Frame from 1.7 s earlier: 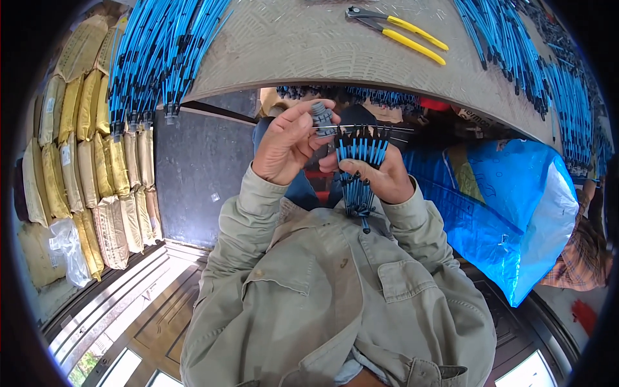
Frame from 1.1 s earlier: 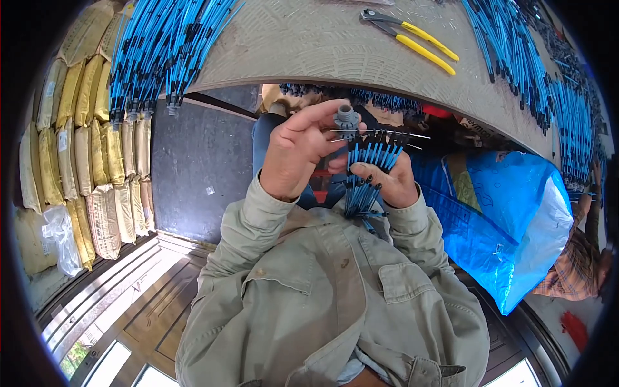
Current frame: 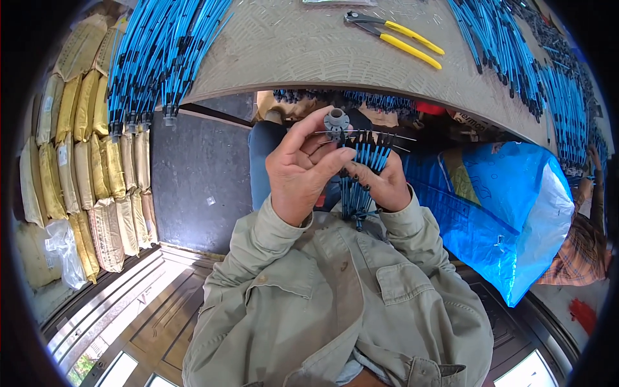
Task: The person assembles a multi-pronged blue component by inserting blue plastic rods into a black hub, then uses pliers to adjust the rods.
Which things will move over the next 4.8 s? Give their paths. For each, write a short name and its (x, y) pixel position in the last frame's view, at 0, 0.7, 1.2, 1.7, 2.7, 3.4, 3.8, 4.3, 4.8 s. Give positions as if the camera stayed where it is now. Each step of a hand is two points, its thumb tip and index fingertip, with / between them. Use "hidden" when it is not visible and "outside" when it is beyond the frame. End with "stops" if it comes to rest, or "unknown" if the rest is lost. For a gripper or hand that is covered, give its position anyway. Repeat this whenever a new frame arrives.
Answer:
gray slotted plastic hub: (337, 123) (329, 128) (324, 137) (325, 145) (323, 157) (329, 180) (332, 203) (361, 157) (326, 139)
bundle of blue rods with black ends: (362, 174) (356, 179) (356, 178) (358, 185) (353, 189) (355, 193) (362, 212) (362, 193) (344, 182)
left hand: (342, 149)/(330, 110) (330, 146)/(327, 116) (325, 153)/(323, 123) (317, 160)/(327, 128) (310, 167)/(329, 142) (321, 185)/(335, 171) (311, 213)/(341, 185) (356, 184)/(365, 141) (331, 158)/(328, 128)
right hand: (346, 167)/(342, 147) (346, 167)/(346, 139) (343, 167)/(346, 143) (343, 173)/(342, 141) (342, 182)/(333, 168) (343, 205)/(346, 183) (346, 224)/(336, 197) (348, 188)/(375, 179) (334, 171)/(349, 164)

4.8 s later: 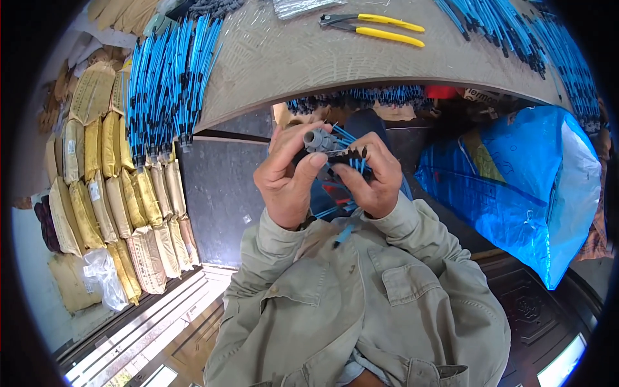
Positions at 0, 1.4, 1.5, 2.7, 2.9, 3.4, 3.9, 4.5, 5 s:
gray slotted plastic hub: (317, 141) (302, 150) (301, 151) (291, 144) (289, 145) (288, 167) (294, 176) (304, 167) (307, 161)
bundle of blue rods with black ends: (343, 179) (325, 186) (325, 188) (321, 174) (320, 173) (321, 178) (335, 188) stops
left hand: (324, 158)/(318, 131) (318, 162)/(312, 137) (316, 162)/(310, 137) (304, 156)/(302, 132) (301, 157)/(301, 135) (303, 172)/(302, 146) (301, 188)/(306, 157) (318, 165)/(313, 149) (322, 160)/(315, 145)
right hand: (334, 171)/(347, 161) (326, 170)/(327, 142) (328, 171)/(330, 143) (338, 159)/(322, 148) (336, 160)/(320, 149) (334, 181)/(321, 172) (338, 181)/(339, 171) (344, 169)/(343, 167) (345, 167)/(344, 162)

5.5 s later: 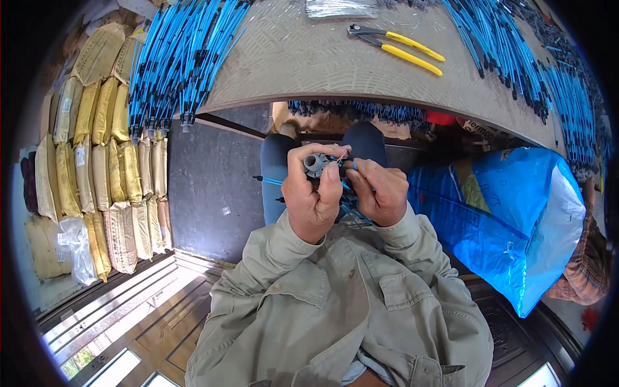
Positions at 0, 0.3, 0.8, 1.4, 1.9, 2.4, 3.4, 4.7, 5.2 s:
gray slotted plastic hub: (315, 164) (312, 163) (312, 170) (331, 193) (182, 217) (249, 194) (243, 191) (263, 236) (255, 242)
bundle of blue rods with black ends: (344, 192) (342, 191) (344, 194) (357, 194) (232, 197) (249, 204) (243, 204) (232, 220) (229, 224)
yellow-handled pliers: (391, 43) (391, 43) (391, 43) (391, 43) (389, 43) (383, 81) (318, 146) (332, 226) (333, 229)
left hand: (332, 164)/(326, 148) (329, 164)/(323, 148) (322, 178)/(323, 153) (360, 191)/(345, 176) (222, 193)/(199, 187) (268, 193)/(253, 182) (261, 193)/(245, 178) (271, 257)/(247, 218) (260, 264)/(242, 227)
right hand: (351, 170)/(349, 166) (348, 177)/(349, 167) (344, 185)/(348, 177) (366, 204)/(373, 203) (412, 63)/(421, 58) (376, 109)/(369, 107) (301, 130)/(282, 126) (360, 253)/(361, 237) (356, 255)/(370, 237)

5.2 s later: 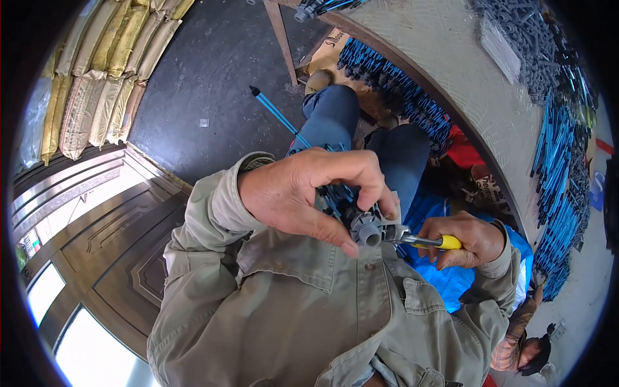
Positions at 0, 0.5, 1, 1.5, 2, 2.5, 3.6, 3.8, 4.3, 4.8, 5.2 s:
gray slotted plastic hub: (368, 230) (361, 219) (342, 217) (333, 200) (337, 177) (345, 169) (363, 194) (361, 186) (336, 158) (339, 184) (298, 184)
bundle of blue rods with black ends: (326, 184) (326, 176) (339, 180) (342, 169) (348, 175) (359, 183) (357, 194) (356, 192) (341, 175) (343, 171) (325, 179)
yellow-handled pliers: (426, 241) (419, 237) (425, 250) (425, 238) (441, 224) (434, 199) (431, 228) (406, 237) (378, 231) (408, 149) (394, 167)
left hand: (351, 254)/(363, 204) (375, 258)/(399, 201) (348, 265)/(391, 209) (348, 255)/(379, 194) (359, 238)/(376, 167) (372, 238)/(385, 164) (360, 255)/(412, 177) (354, 251)/(413, 172) (323, 235)/(396, 154) (375, 224)/(377, 120) (347, 190)/(352, 163)
right hand: (442, 274)/(437, 257) (433, 272)/(421, 251) (447, 262)/(422, 267) (426, 272)/(399, 231) (431, 253)/(431, 205) (432, 210)/(429, 184) (435, 259)/(432, 248) (419, 253)/(409, 269) (396, 244)/(380, 257) (350, 175)/(355, 159) (347, 185)/(349, 168)

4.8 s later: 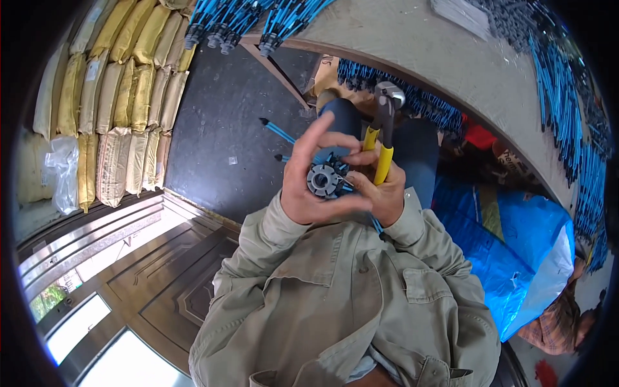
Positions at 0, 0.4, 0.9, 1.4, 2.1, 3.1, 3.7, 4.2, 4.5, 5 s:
gray slotted plastic hub: (322, 181) (295, 191) (294, 180) (302, 177) (366, 257) (308, 168) (319, 172) (319, 162) (311, 160) (297, 168)
bundle of blue rods with black ends: (334, 172) (320, 183) (319, 177) (317, 173) (338, 198) (333, 177) (342, 179) (338, 175) stops
yellow-handled pliers: (381, 135) (365, 155) (401, 153) (393, 169) (408, 247) (395, 185) (400, 173) (393, 167) (399, 169) (382, 183)
left hand: (368, 212)/(339, 119) (343, 188)/(338, 163) (342, 182)/(332, 166) (343, 182)/(333, 164) (370, 266)/(388, 209) (347, 219)/(352, 161) (361, 214)/(357, 159) (362, 201)/(352, 150) (355, 202)/(348, 151) (342, 211)/(336, 160)
right hand: (349, 176)/(349, 160) (344, 184)/(341, 168) (413, 127)/(414, 121) (405, 148)/(413, 148) (436, 240)/(421, 254) (419, 214)/(415, 169) (423, 195)/(415, 162) (408, 189)/(420, 166) (413, 194)/(427, 172) (397, 207)/(401, 189)

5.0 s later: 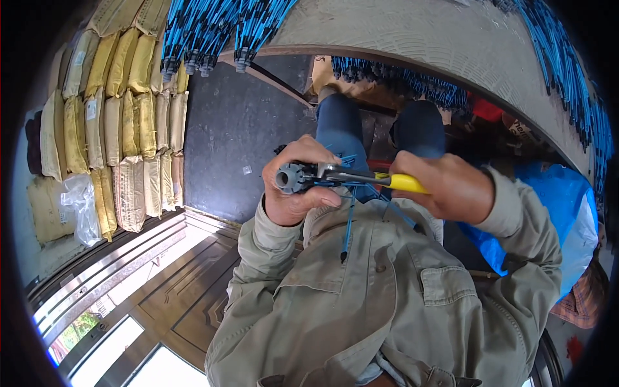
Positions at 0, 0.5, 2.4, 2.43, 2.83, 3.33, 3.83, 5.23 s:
bundle of blue rods with black ends: (332, 179) (328, 181) (334, 196) (333, 197) (327, 183) (346, 161) (356, 188) (347, 215)
yellow-handled pliers: (379, 180) (395, 172) (463, 41) stops
left hand: (341, 215)/(329, 163) (303, 198)/(320, 146) (276, 153)/(308, 141) (283, 151)/(315, 141) (270, 167)/(297, 155) (329, 178)/(317, 128) (331, 188)/(345, 148) (338, 203)/(337, 199)
right hand: (402, 201)/(403, 182) (411, 190)/(410, 177) (335, 194)/(317, 178) (338, 198)/(321, 182) (336, 218)/(335, 175) (354, 206)/(348, 154) (358, 201)/(356, 175) (351, 225)/(356, 210)

